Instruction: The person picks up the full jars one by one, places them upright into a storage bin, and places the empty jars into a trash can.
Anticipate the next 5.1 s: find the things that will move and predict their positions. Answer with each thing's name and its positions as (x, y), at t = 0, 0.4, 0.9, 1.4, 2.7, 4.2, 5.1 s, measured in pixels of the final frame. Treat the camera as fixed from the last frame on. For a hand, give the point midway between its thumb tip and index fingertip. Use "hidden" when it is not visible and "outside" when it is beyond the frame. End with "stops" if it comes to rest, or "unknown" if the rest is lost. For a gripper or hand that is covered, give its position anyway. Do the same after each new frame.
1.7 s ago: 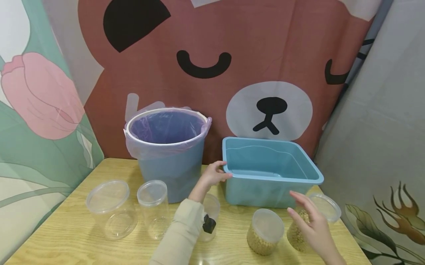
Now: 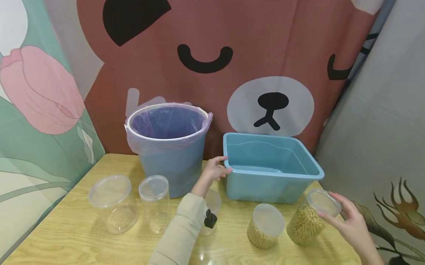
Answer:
tall clear jar of soybeans: (312, 218) (312, 218) (312, 217) (316, 213) (326, 178) (307, 143) (292, 155)
right hand: (328, 202) (325, 203) (324, 201) (331, 196) (346, 153) (326, 123) (304, 140)

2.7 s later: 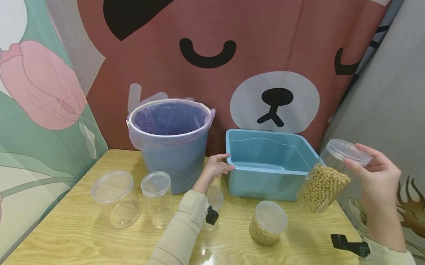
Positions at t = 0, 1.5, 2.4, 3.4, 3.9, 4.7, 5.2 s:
tall clear jar of soybeans: (331, 177) (312, 141) (296, 153) (291, 161) (292, 162) stops
right hand: (353, 152) (332, 121) (308, 138) (296, 156) (297, 159) (299, 158) (297, 165)

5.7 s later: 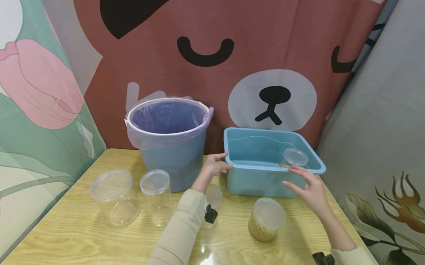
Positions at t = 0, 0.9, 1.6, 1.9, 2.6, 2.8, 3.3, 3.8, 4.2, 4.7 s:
short clear jar of soybeans: (266, 219) (266, 219) (266, 220) (266, 220) (268, 217) (271, 213) (279, 201) (283, 183) (283, 172) (279, 156)
right hand: (289, 177) (275, 211) (269, 219) (267, 219) (271, 213) (274, 208) (283, 195) (289, 175) (289, 161) (284, 144)

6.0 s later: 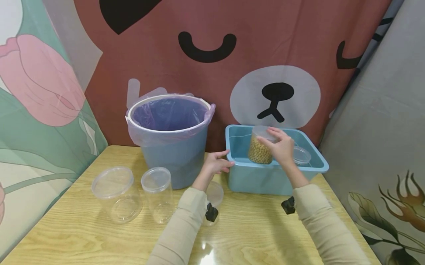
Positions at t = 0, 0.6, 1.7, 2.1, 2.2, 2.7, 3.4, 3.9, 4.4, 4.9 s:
short clear jar of soybeans: (263, 145) (257, 152) hidden hidden hidden hidden hidden hidden hidden hidden
left hand: (234, 156) (234, 156) (234, 157) (234, 157) (234, 157) (232, 158) (228, 162) (219, 170) (209, 180) (198, 189)
right hand: (265, 133) (257, 147) (257, 152) (258, 146) (258, 146) (256, 144) (241, 137) (228, 130) (216, 120) (207, 118)

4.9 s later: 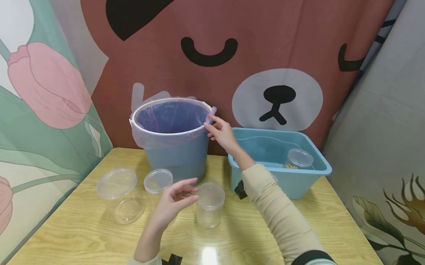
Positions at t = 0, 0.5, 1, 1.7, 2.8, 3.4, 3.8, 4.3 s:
left hand: (199, 190) (184, 192) (147, 191) (113, 188) (115, 189) (116, 189) (116, 191) (114, 187)

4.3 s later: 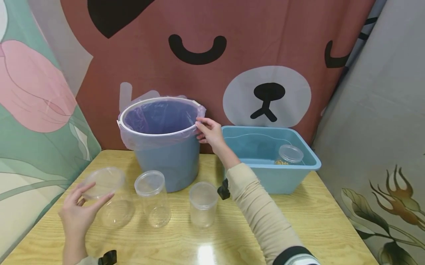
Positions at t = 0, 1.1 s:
wide empty clear jar with lid: (110, 197) (70, 150)
left hand: (103, 191) (56, 138)

